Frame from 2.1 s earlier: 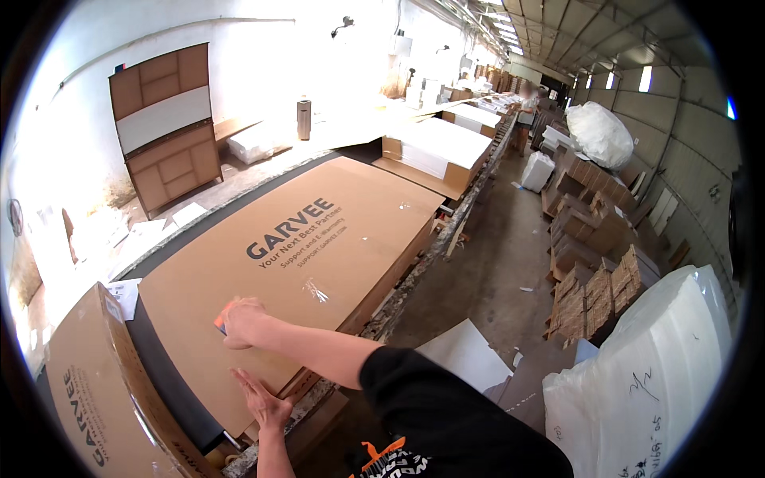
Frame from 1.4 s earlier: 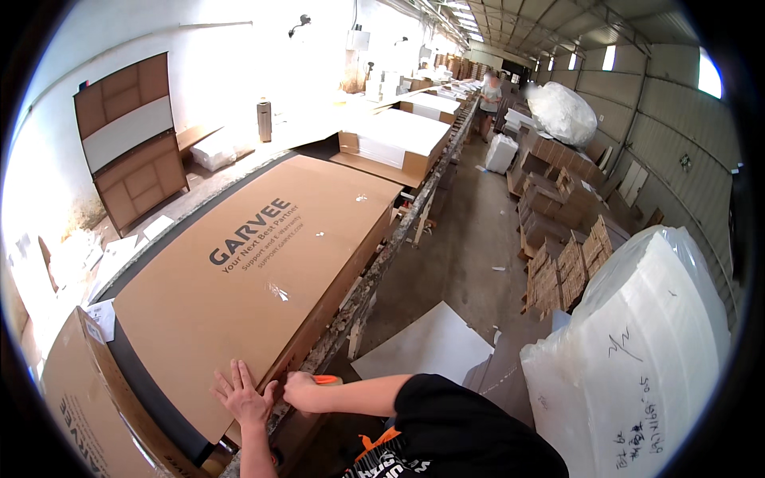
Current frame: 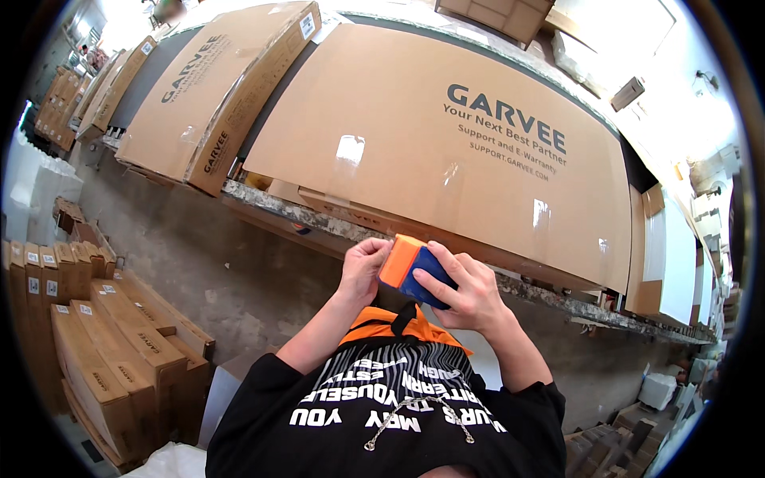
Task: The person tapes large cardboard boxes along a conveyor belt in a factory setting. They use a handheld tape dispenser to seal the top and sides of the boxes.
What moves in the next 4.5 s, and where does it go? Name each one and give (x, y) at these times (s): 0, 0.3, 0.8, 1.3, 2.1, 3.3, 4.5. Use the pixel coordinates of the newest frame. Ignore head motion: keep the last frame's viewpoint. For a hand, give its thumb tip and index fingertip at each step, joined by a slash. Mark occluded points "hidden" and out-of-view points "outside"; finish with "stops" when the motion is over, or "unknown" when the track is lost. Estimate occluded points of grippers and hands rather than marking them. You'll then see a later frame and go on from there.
orange and blue tape dispenser: (416, 271) (445, 253) (437, 236) (424, 228) (542, 266) (579, 341) (576, 236)
large GARVEE cardboard box: (452, 146) (452, 146) (452, 146) (452, 146) (452, 146) (452, 146) (435, 137)
left hand: (389, 241)/(392, 246) (318, 189)/(318, 194) (304, 185)/(301, 194) (289, 187)/(245, 195) (304, 182)/(299, 163) (563, 281)/(577, 247) (334, 193)/(326, 176)
right hand: (439, 294)/(420, 273) (477, 284)/(452, 260) (468, 266)/(447, 243) (453, 266)/(438, 238) (531, 295)/(528, 276) (564, 353)/(560, 330) (592, 278)/(592, 268)

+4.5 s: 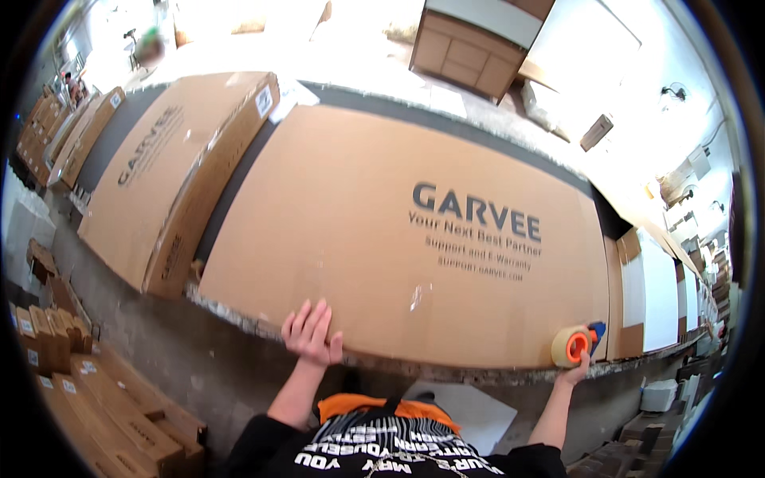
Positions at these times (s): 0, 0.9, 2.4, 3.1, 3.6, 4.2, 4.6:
orange and blue tape dispenser: (576, 343) (554, 291) (459, 307) (459, 307) (459, 307) (459, 307) (423, 288)
large GARVEE cardboard box: (424, 233) (462, 204) (415, 224) (439, 265) (427, 256) stops
left hand: (338, 332)/(325, 310) (422, 218)/(416, 193) (429, 304)/(409, 293) (406, 393)/(420, 356) (393, 381)/(398, 356) (469, 390)/(491, 350) (483, 382)/(502, 347)
right hand: (584, 352)/(583, 341) (532, 280)/(538, 281) (563, 253)/(565, 257) (534, 369)/(538, 360) (500, 404)/(489, 404) (536, 367)/(534, 373) (430, 287)/(442, 273)

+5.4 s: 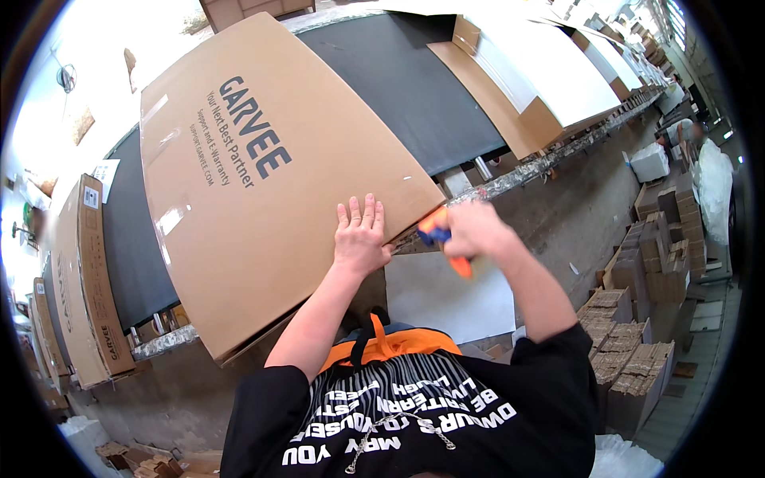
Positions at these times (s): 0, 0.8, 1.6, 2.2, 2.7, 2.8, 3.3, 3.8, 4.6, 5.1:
orange and blue tape dispenser: (445, 238) (415, 287) (197, 301) (295, 347) (437, 334) (447, 324) (457, 201) (366, 294) (262, 344) (181, 379)
left hand: (389, 248)/(377, 204) (379, 247)/(370, 205) (253, 334)/(225, 304) (238, 335)/(218, 307) (351, 278)/(365, 256) (321, 297)/(332, 277) (393, 235)/(382, 197) (423, 245)/(440, 227) (324, 283)/(324, 271) (217, 356)/(226, 346)
right hand: (455, 246)/(453, 233) (416, 310)/(414, 290) (217, 311)/(219, 290) (303, 361)/(302, 350) (433, 341)/(443, 321) (442, 333)/(453, 312) (465, 198)/(443, 185) (376, 296)/(378, 261) (270, 353)/(287, 320) (184, 385)/(196, 364)

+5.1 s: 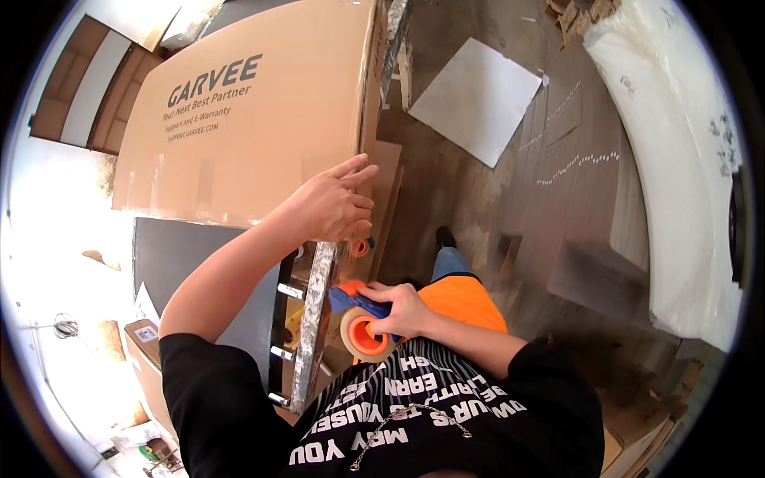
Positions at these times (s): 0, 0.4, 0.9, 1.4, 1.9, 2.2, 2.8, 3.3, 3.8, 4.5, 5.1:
orange and blue tape dispenser: (362, 320) (302, 303) (381, 270) (347, 309) (472, 142) (469, 79) (371, 36) (401, 94) (407, 5) (327, 12) (222, 33)
large GARVEE cardboard box: (251, 119) (251, 119) (251, 119) (251, 119) (251, 119) (251, 119) (251, 119) (251, 119) (251, 119) (228, 156) (213, 125)
left hand: (366, 228)/(364, 216) (341, 250)/(361, 196) (353, 261)/(338, 184) (340, 256)/(354, 207) (366, 153)/(367, 117) (377, 55)/(364, 32) (396, 36)/(339, 15) (365, 33)/(360, 43) (338, 38)/(308, 41) (308, 325)/(313, 308) (317, 103)/(310, 131)
right hand: (372, 325)/(360, 288) (313, 319)/(293, 290) (390, 275)/(375, 238) (358, 323)/(342, 311) (473, 165)/(461, 143) (475, 100)/(461, 80) (369, 37)/(340, 48) (423, 107)/(405, 117) (428, 24)/(403, 14) (347, 20)/(334, 14) (229, 24)/(223, 29)

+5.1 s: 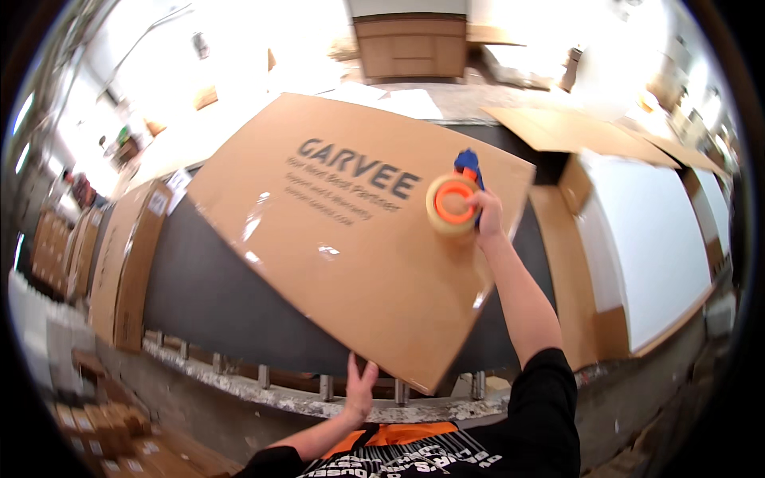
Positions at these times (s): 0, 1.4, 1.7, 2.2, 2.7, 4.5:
orange and blue tape dispenser: (457, 195) (425, 170) stops
large GARVEE cardboard box: (365, 215) (362, 226) (352, 222) (347, 241) (347, 241) (362, 316)
left hand: (371, 362)/(356, 347) (195, 308)/(195, 309) (234, 379)/(238, 380) (216, 212)/(202, 200) (231, 185)/(227, 189) (330, 429)/(322, 408)
right hand: (470, 199)/(465, 189) (538, 275)/(542, 262) (521, 216)/(539, 218) (426, 277)/(474, 290) (434, 271)/(471, 277) (485, 460)/(462, 449)

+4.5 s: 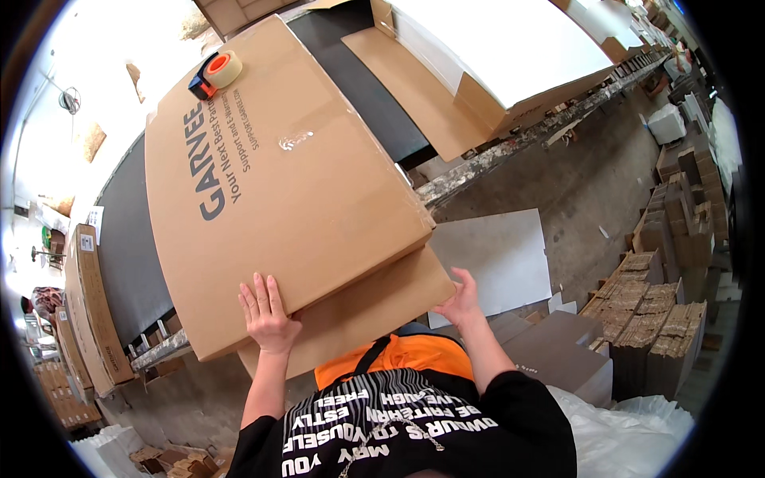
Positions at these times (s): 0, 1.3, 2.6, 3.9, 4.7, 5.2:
orange and blue tape dispenser: (215, 74) (243, 136) (360, 283) (186, 338) (283, 357) (397, 336)
large GARVEE cardboard box: (269, 191) (247, 177) stops
left hand: (293, 306)/(269, 279) (387, 270)/(381, 245) (330, 270)/(318, 238) (228, 343)/(200, 313) (223, 345)/(190, 314) (368, 296)/(330, 232)
right hand: (457, 266)/(431, 270) (264, 167)/(269, 146) (372, 299)/(375, 285) (213, 346)/(202, 320) (267, 364)/(269, 353) (403, 334)/(409, 304)

